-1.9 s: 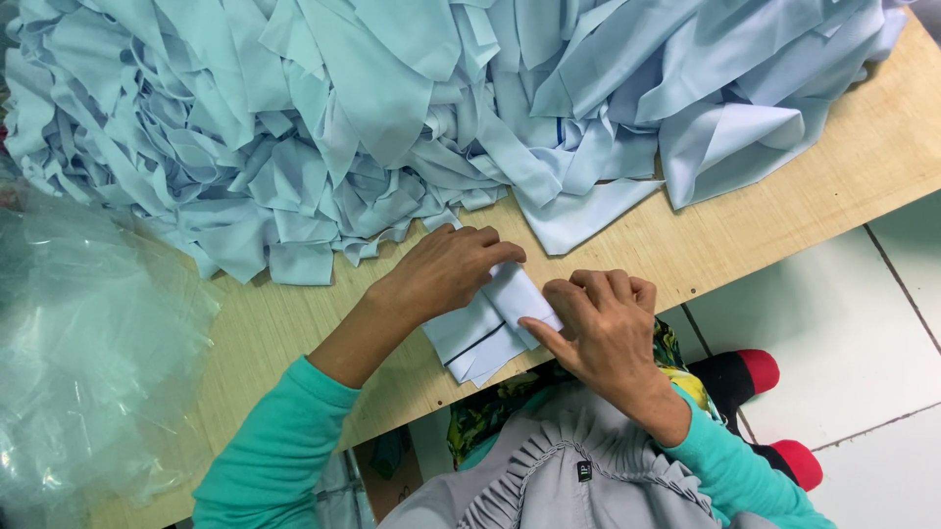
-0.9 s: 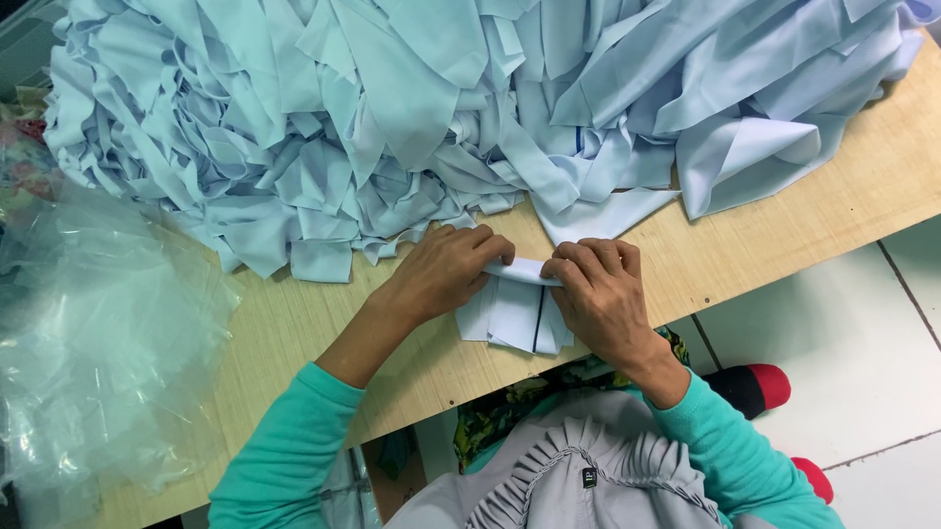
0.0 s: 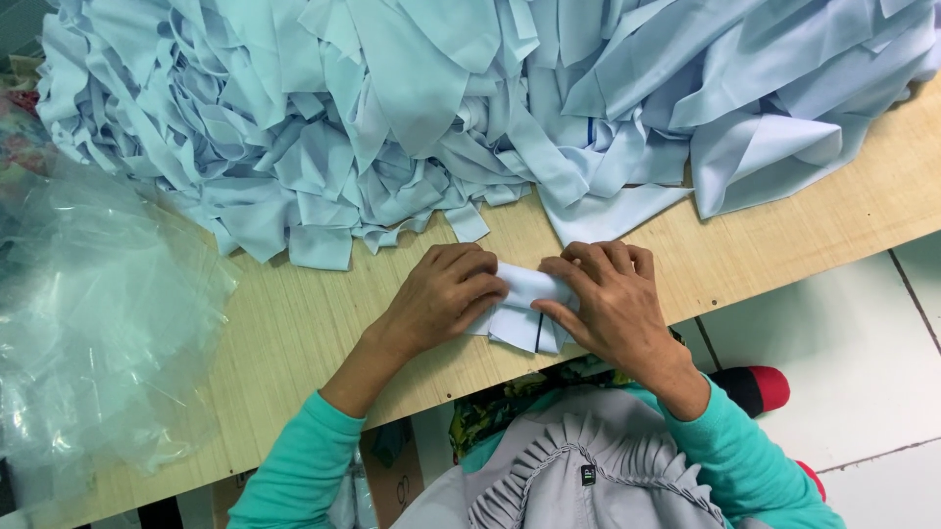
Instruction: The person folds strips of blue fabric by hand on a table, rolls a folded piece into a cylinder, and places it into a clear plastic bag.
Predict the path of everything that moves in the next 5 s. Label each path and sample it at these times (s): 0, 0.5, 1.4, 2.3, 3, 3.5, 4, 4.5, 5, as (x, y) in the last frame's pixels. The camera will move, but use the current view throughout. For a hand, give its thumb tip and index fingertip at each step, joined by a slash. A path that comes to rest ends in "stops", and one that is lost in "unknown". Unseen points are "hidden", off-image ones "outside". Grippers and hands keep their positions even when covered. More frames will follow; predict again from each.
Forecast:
rolled light blue fabric bundle: (525, 300) (520, 300) (524, 313) (478, 328) (335, 297) (346, 287) (434, 268) (501, 242) (496, 272)
clear plastic bag: hidden hidden hidden hidden (156, 304) (213, 346) (288, 351) (344, 365) (361, 350)
left hand: (499, 296)/(500, 287) (499, 301)/(513, 271) (502, 332)/(510, 324) (459, 360)/(470, 357) (200, 323)/(170, 325) (289, 382)/(291, 366) (395, 380)/(382, 362) (435, 302)/(438, 299) (447, 295)/(448, 287)
right hand: (535, 297)/(544, 265) (541, 300)/(536, 277) (589, 336)/(546, 326) (509, 329)/(509, 306) (350, 297)/(346, 277) (358, 291)/(353, 272) (445, 283)/(438, 262) (514, 256)/(499, 240) (509, 274)/(497, 263)

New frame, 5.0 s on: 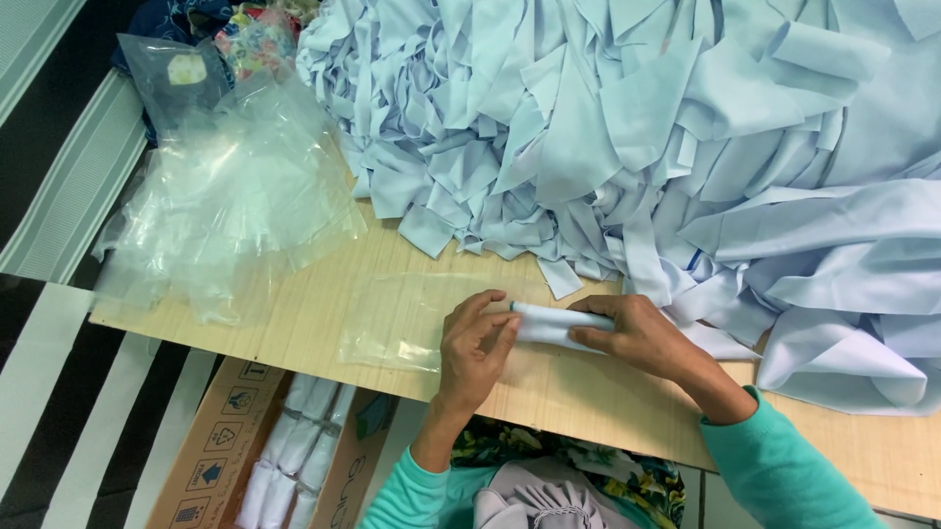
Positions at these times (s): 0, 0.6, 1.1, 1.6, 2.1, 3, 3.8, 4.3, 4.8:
rolled light blue fabric bundle: (562, 326) (534, 328) (523, 321) (449, 299) (432, 301) (363, 307) (335, 303) (323, 278) hidden
clear plastic bag: (426, 323) (422, 324) (412, 324) (403, 326) (393, 330) (374, 329) (376, 314) (369, 281) hidden
wide rectangular light blue fabric strip: hidden hidden hidden hidden hidden hidden hidden (874, 243) (852, 268)
left hand: (515, 321)/(518, 316) (534, 367)/(517, 304) (530, 365)/(507, 299) (526, 366)/(497, 298) (488, 345)/(464, 293) (470, 341)/(431, 281) (443, 315)/(416, 268) (421, 280)/(389, 239) (748, 307)/(771, 259)
right hand: (571, 334)/(565, 321) (533, 333)/(534, 320) (550, 328)/(544, 297) (527, 299)/(540, 242) (503, 309)/(530, 237) (466, 324)/(443, 229) (562, 313)/(540, 281) outside (798, 312)/(793, 307)

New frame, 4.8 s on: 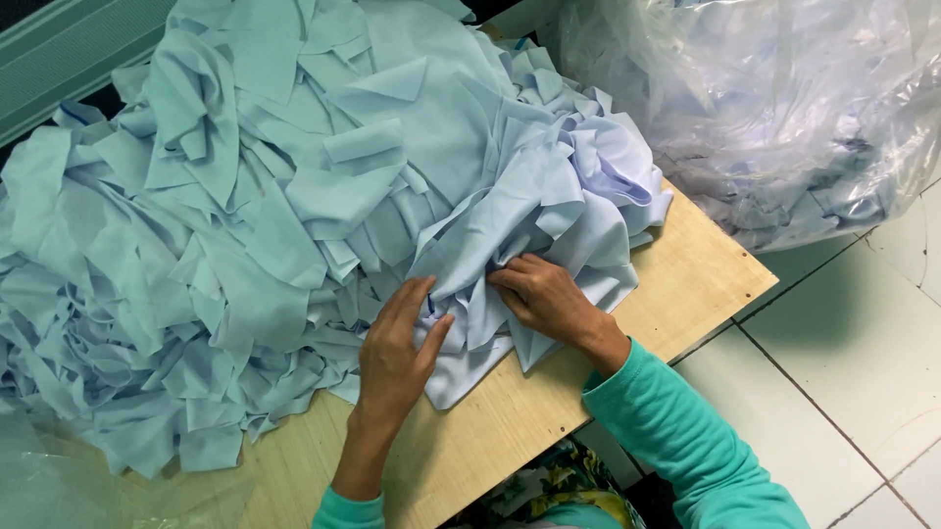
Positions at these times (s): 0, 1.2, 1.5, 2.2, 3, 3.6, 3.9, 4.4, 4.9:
wide rectangular light blue fabric strip: (485, 242) (418, 336) (406, 399) (385, 471) (328, 487) (349, 477) (368, 482) (382, 464) (366, 486)
pointed light blue fabric scrap: hidden hidden hidden (491, 422) (374, 444) (345, 469) (325, 475) (172, 207) (169, 171)
left hand: (450, 316)/(433, 276) (304, 427)/(323, 415) (317, 465)/(329, 501) (304, 507)/outside (329, 498)/(364, 444) (362, 499)/(349, 459) (348, 472)/(346, 438) (154, 213)/(96, 200) (290, 285)/(262, 255)
right hand: (496, 286)/(491, 285) (496, 292)/(493, 283) (500, 312)/(495, 306) (501, 343)/(488, 326) (403, 504)/(370, 490) (462, 425)/(458, 413) (468, 408)/(464, 403) (466, 405)/(459, 395) (597, 256)/(582, 219)

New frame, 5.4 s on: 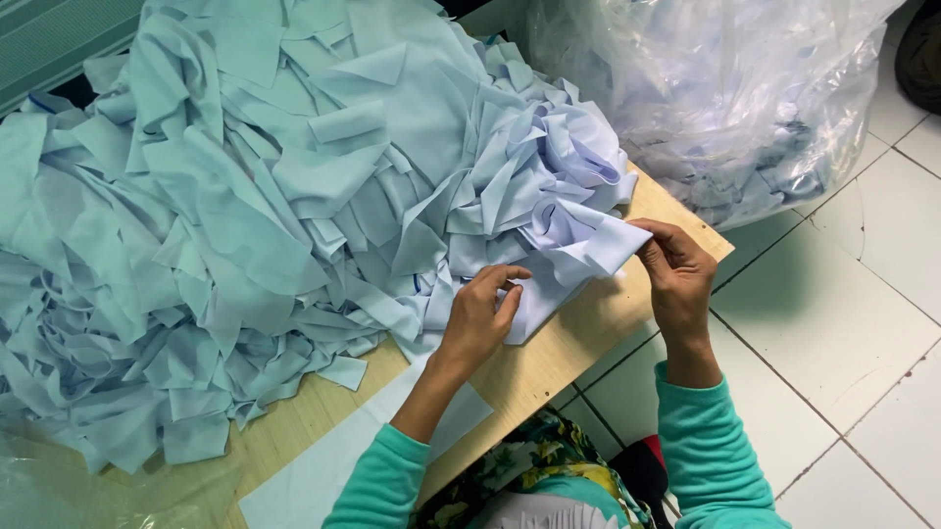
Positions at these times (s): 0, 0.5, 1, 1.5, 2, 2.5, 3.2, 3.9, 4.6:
tapered light blue fabric strip with dark edge: (600, 242) (571, 302) (454, 370) (345, 431) (365, 472) (380, 491) (400, 470) (392, 482) (391, 481)
left hand: (518, 290)/(530, 276) (599, 334)/(580, 284) (418, 377)/(453, 342) (207, 480)/(187, 406) outside/(273, 526) outside outside outside outside
right hand: (634, 234)/(631, 223) (595, 299)/(602, 292) (495, 382)/(463, 349) (468, 390)/(451, 377) (478, 416)/(465, 423) (502, 419)/(471, 426) (514, 422)/(477, 434) (512, 417)/(488, 418) (513, 412)/(512, 402)

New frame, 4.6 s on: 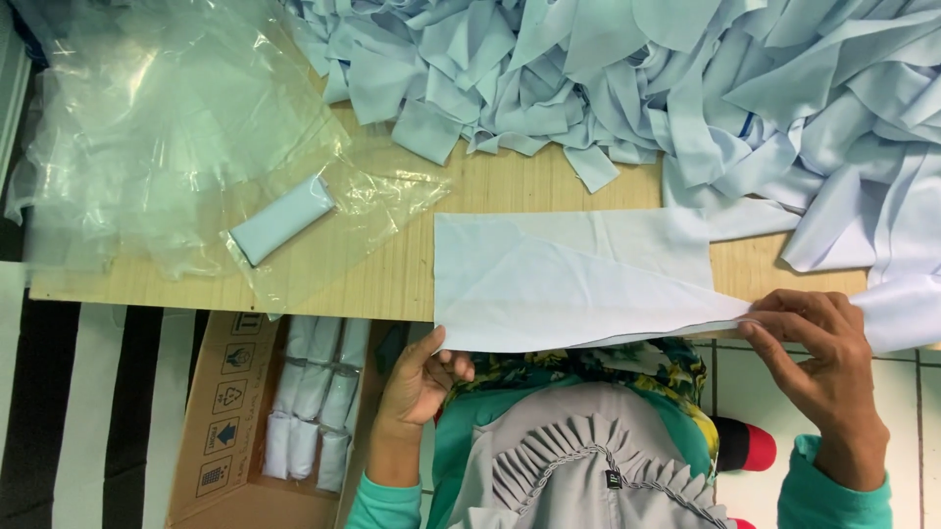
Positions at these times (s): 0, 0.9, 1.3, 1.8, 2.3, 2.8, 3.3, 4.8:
tapered light blue fabric strip with dark edge: (573, 301) (581, 295) (578, 291) (584, 291) (585, 291) (585, 284) (603, 284) (613, 294)
long creased light blue fabric strip: (909, 272) (909, 272) (909, 272) (909, 272) (909, 272) (909, 272) (909, 272) outside
left hand: (442, 331)/(446, 362) (439, 324)/(463, 303) (449, 289)/(450, 273) (450, 290)/(449, 283) (445, 285)/(444, 278) (453, 277)/(451, 270) (569, 347)/(569, 301) (668, 361)/(685, 318)
right hand: (744, 333)/(747, 323) (740, 312)/(750, 306) (736, 310)/(748, 298) (742, 313)/(751, 298) (752, 310)/(759, 299) (751, 310)/(758, 298) (643, 334)/(656, 293) outside

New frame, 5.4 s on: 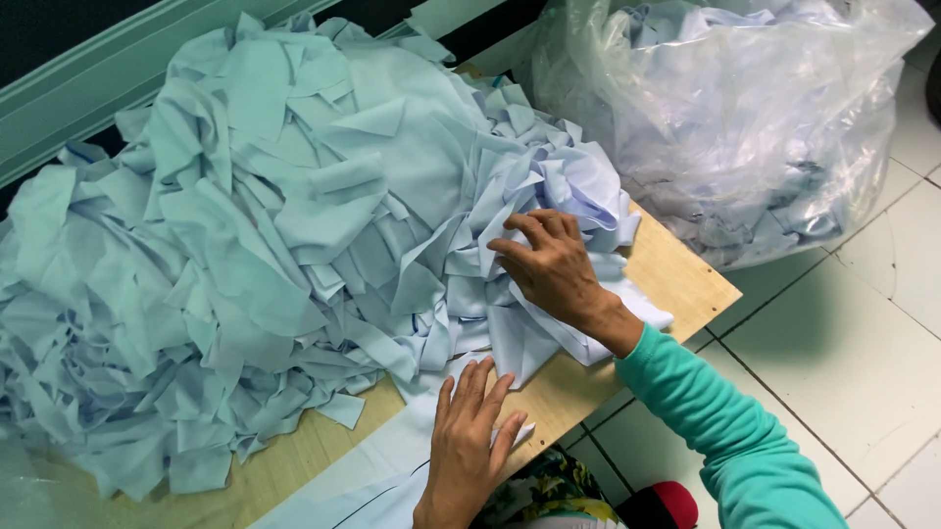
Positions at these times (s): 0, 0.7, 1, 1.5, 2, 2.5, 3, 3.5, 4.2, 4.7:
narrow light blue fabric strip: (335, 209) (335, 209) (331, 223) (450, 302) (395, 434) (419, 417) (480, 390) (504, 387) (467, 403) (353, 519)
left hand: (521, 416)/(511, 376) (452, 408)/(438, 371) (452, 421)/(439, 386) (441, 448)/(432, 412) (434, 508)/(444, 449) (360, 411)/(379, 392) (411, 377)/(405, 358) (435, 365)/(415, 338) (374, 406)/(370, 401) outside
right hand: (497, 253)/(494, 245) (432, 240)/(425, 236) (349, 238)/(356, 219) (483, 224)/(481, 210) (439, 481)/(434, 458) (510, 405)/(501, 380) (565, 383)/(565, 375) (598, 385)/(594, 363) (595, 386)/(591, 357) (455, 441)/(439, 403)

